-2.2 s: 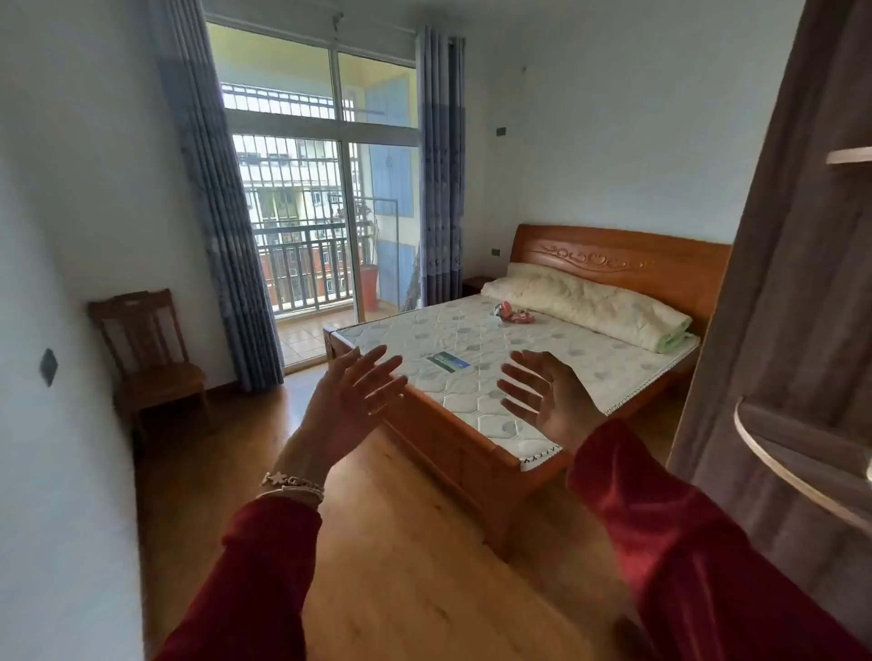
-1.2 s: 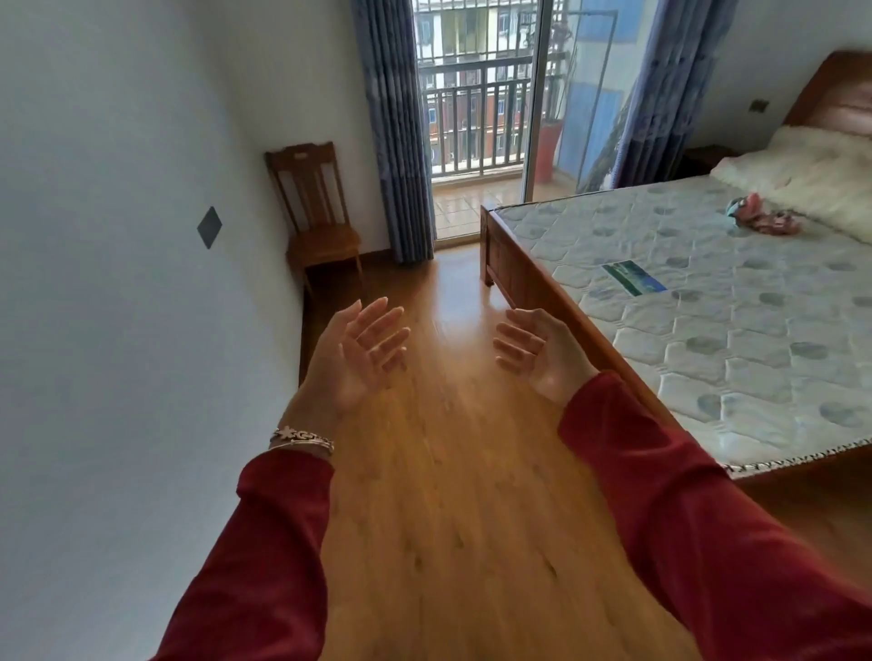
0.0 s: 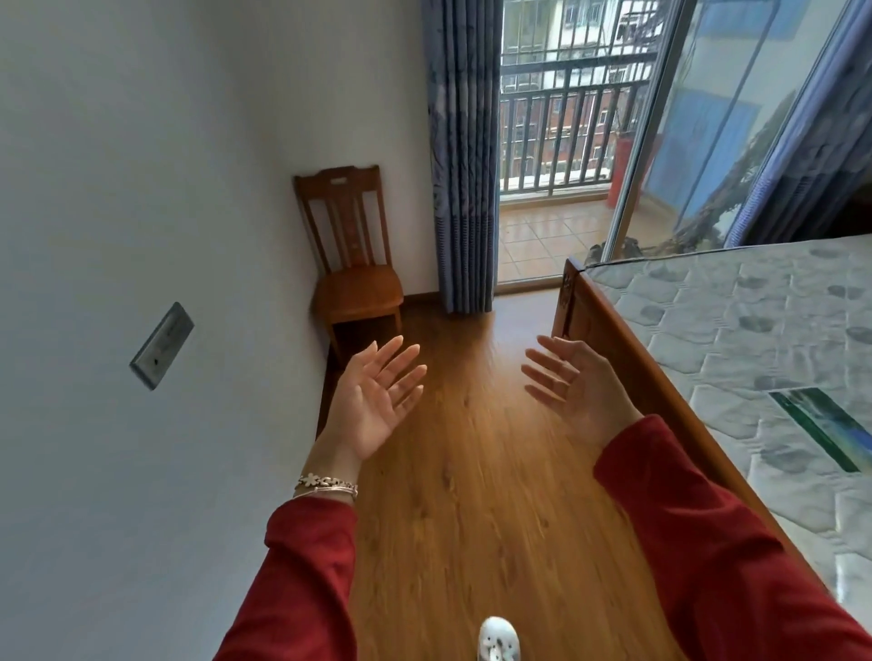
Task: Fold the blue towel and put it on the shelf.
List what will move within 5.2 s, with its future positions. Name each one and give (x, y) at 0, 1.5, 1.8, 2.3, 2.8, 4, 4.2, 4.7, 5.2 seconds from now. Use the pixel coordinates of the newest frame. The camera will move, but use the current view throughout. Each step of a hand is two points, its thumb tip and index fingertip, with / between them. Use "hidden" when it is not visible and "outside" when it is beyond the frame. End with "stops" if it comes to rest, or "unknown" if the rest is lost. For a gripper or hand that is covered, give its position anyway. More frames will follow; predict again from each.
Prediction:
left hand: (379, 348)/(403, 338) (437, 146)/(449, 149) (466, 129)/(476, 132) (519, 106)/(529, 109) (551, 106)/(562, 112) (690, 89)/(700, 95) (711, 88)/(720, 96) (781, 84)/(790, 89) (862, 76)/outside
right hand: (553, 347)/(537, 342) (499, 148)/(499, 156) (520, 134)/(520, 140) (561, 125)/(561, 126) (590, 121)/(590, 120) (725, 102)/(726, 105) (744, 101)/(744, 105) (817, 97)/(816, 100) outside

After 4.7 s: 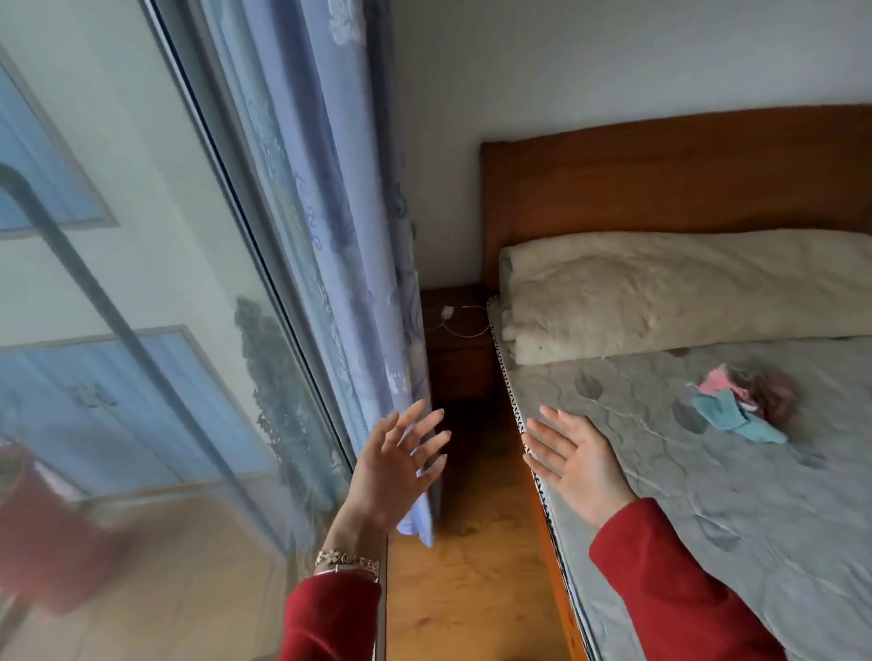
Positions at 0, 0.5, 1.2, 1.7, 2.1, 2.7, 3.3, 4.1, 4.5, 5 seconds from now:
light blue towel: (734, 418) (734, 418) (734, 418) (734, 418) (734, 418) (728, 419) (741, 429) (664, 419) (680, 389) (648, 417)
left hand: (401, 417)/(426, 406) (469, 290)/(485, 292) (520, 217)/(533, 222) (666, 207)/(682, 221) (734, 247)/(747, 254) (723, 379)/(732, 381) (724, 397)/(719, 389) (661, 357)/(656, 362) (678, 322)/(679, 325) (626, 357)/(628, 359)
right hand: (556, 413)/(536, 408) (580, 305)/(566, 304) (610, 237)/(602, 238) (754, 261)/(747, 255) (794, 294)/(791, 295) (747, 399)/(754, 397) (722, 397)/(726, 405) (677, 413)/(683, 427) (735, 394)/(740, 391) (684, 429)/(685, 431)

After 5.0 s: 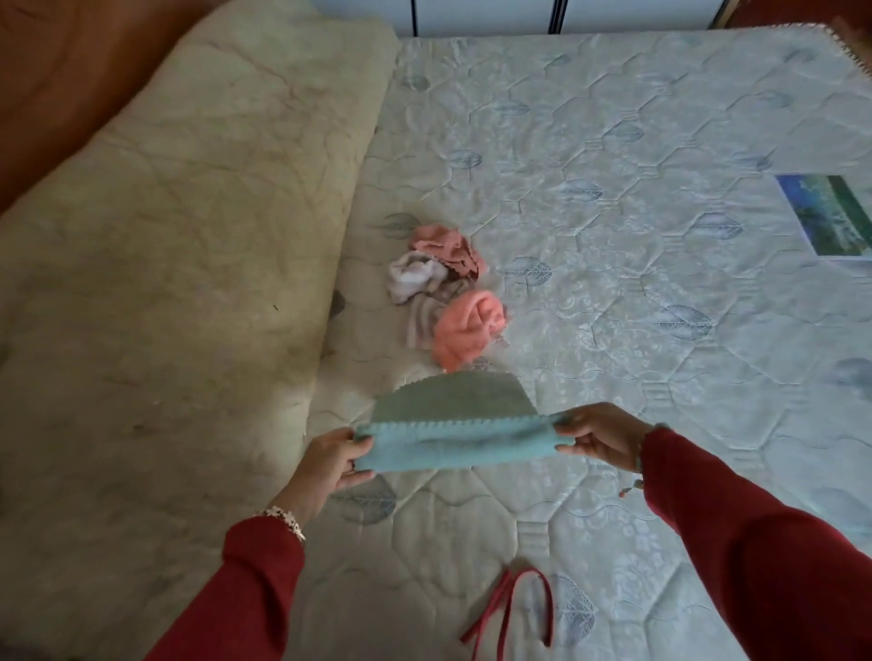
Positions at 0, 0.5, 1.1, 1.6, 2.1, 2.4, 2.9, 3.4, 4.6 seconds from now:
light blue towel: (459, 433) (453, 450) (453, 443) (458, 437) (408, 440) (413, 438) (407, 450) (410, 448) hidden
left hand: (372, 444)/(373, 438) (378, 445)/(376, 447) (372, 416)/(366, 415) (459, 467)/(445, 421) (389, 430)/(395, 429) (377, 428)/(388, 435) (395, 454)/(388, 429) (395, 446)/(350, 430) unknown
right hand: (557, 431)/(547, 424) (527, 428)/(527, 421) (510, 390)/(525, 395) (499, 436)/(504, 430) (401, 444)/(408, 430) (375, 465)/(390, 441) (411, 437)/(416, 407) (433, 434)/(454, 429) unknown

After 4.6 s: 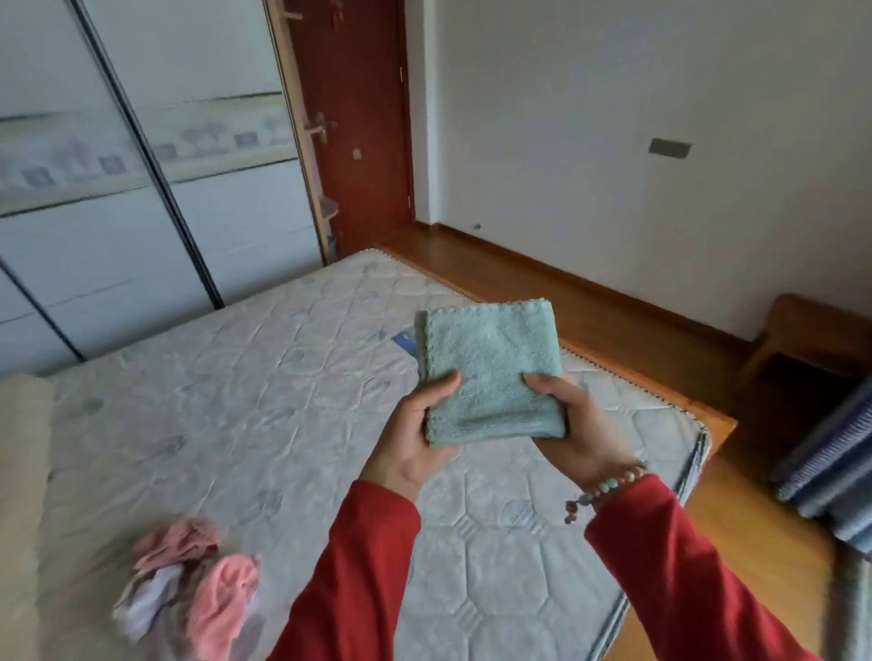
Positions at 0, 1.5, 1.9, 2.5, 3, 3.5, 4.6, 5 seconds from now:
light blue towel: (490, 371) outside outside (836, 194) (722, 174) (642, 156) (512, 139) (474, 132)
left hand: (465, 379)/(489, 363) outside outside (824, 195)/(819, 195) (718, 174)/(711, 178) (642, 154)/(634, 161) (516, 130)/(505, 144) (478, 122)/(468, 136)
right hand: (522, 383)/(499, 361) outside outside (860, 187)/(839, 193) (737, 168)/(722, 171) (652, 149)/(640, 154) (517, 137)/(510, 140) (479, 130)/(471, 135)

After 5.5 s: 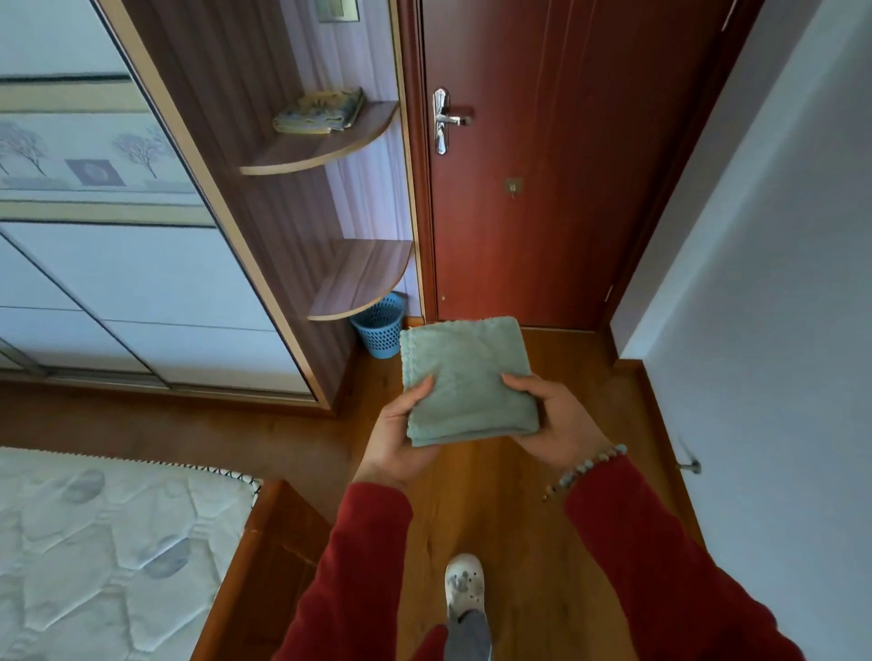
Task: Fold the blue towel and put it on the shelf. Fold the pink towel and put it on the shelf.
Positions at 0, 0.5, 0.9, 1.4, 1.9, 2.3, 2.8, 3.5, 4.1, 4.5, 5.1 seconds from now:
light blue towel: (467, 380) (458, 250) (447, 167) (371, 144) (291, 124) (285, 132) (284, 139) (301, 88) hidden hidden hidden
left hand: (446, 376)/(452, 369) (448, 223)/(454, 240) (448, 143)/(451, 156) (357, 143)/(366, 145) (275, 134)/(275, 134) (258, 146)/(234, 147) (280, 130)/(250, 144) (241, 143)/(223, 138) (411, 304)/(372, 332) (467, 534)/(428, 603) unknown
right hand: (496, 379)/(484, 367) (481, 231)/(469, 235) (467, 156)/(452, 160) (385, 130)/(371, 131) (294, 117)/(282, 111) (281, 122)/(271, 120) (278, 140)/(264, 149) (227, 78)/(221, 89) (248, 260)/(258, 287) (189, 502)/(214, 536) outside

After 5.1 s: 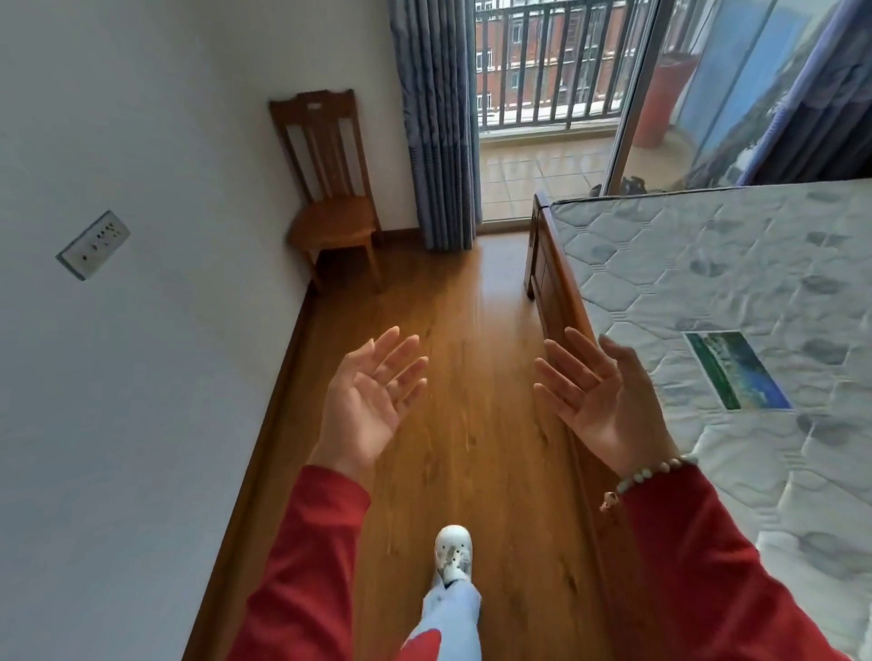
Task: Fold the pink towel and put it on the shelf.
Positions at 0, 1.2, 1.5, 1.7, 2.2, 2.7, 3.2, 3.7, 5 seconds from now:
left hand: (377, 345)/(402, 331) (436, 101)/(447, 101) (438, 87)/(446, 87) (435, 67)/(444, 68) (462, 46)/(470, 47) (516, 14)/(525, 16) (576, 4)/(585, 5) (641, 18)/(649, 21) outside
right hand: (598, 341)/(565, 333) (527, 93)/(515, 99) (519, 80)/(509, 85) (509, 56)/(501, 62) (523, 41)/(517, 44) (566, 21)/(561, 21) (615, 10)/(615, 13) (668, 25)/(670, 30) outside

